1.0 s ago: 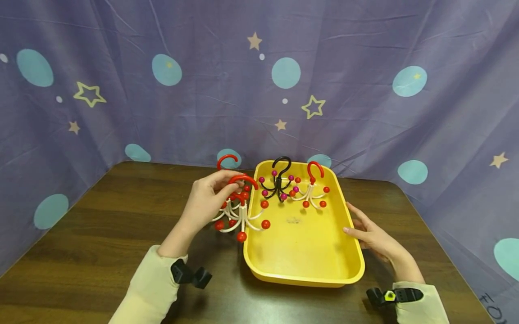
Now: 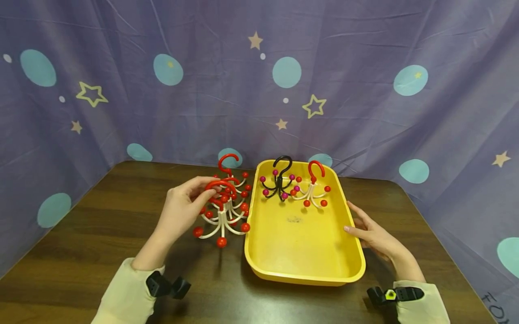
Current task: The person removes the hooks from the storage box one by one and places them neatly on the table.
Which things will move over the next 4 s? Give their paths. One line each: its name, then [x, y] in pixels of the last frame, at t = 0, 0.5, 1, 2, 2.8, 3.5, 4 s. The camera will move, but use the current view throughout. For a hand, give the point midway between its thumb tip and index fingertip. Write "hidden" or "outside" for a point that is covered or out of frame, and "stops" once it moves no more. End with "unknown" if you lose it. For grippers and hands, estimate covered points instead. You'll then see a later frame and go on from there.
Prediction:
red and white multi-prong hook: [222, 217] [220, 222] [215, 225] [223, 228] stops
left hand: [213, 186] [211, 193] [208, 197] [214, 202] [214, 204] stops

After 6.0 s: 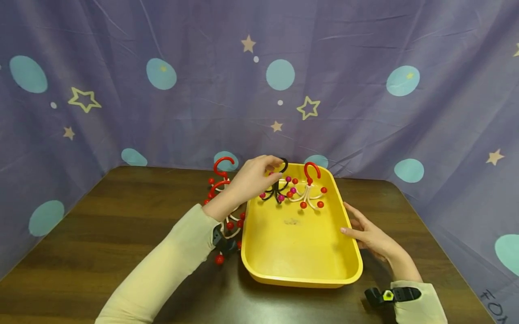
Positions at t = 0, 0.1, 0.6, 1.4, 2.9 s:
left hand: [278, 169] [279, 166] [281, 154] [278, 159] unknown

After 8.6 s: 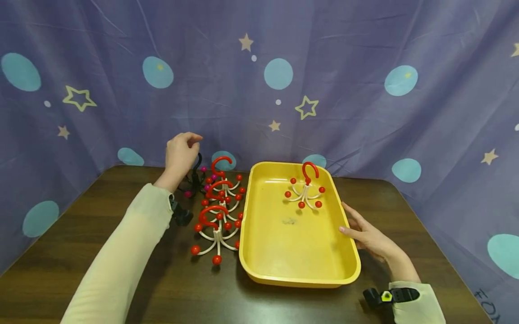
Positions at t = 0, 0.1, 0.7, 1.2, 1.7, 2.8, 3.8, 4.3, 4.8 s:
red and white multi-prong hook: [306, 189] [306, 189] [306, 189] [306, 189] [306, 189] [306, 191] [306, 193] [299, 195] [291, 189]
left hand: [193, 141] [196, 138] [229, 128] [259, 136] [280, 152] [309, 167] [306, 169] [302, 168] [298, 162]

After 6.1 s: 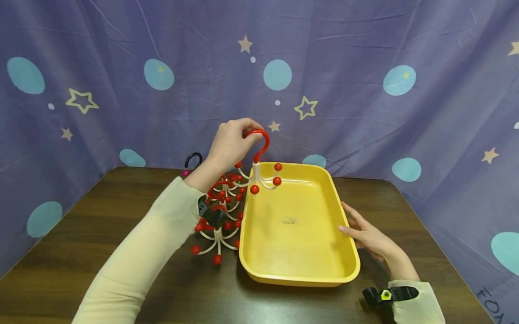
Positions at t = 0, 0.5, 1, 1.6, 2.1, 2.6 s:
red and white multi-prong hook: [256, 168] [232, 162] [203, 163] [178, 177] [175, 191] hidden
left hand: [257, 133] [229, 121] [195, 122] [170, 140] [166, 158] unknown

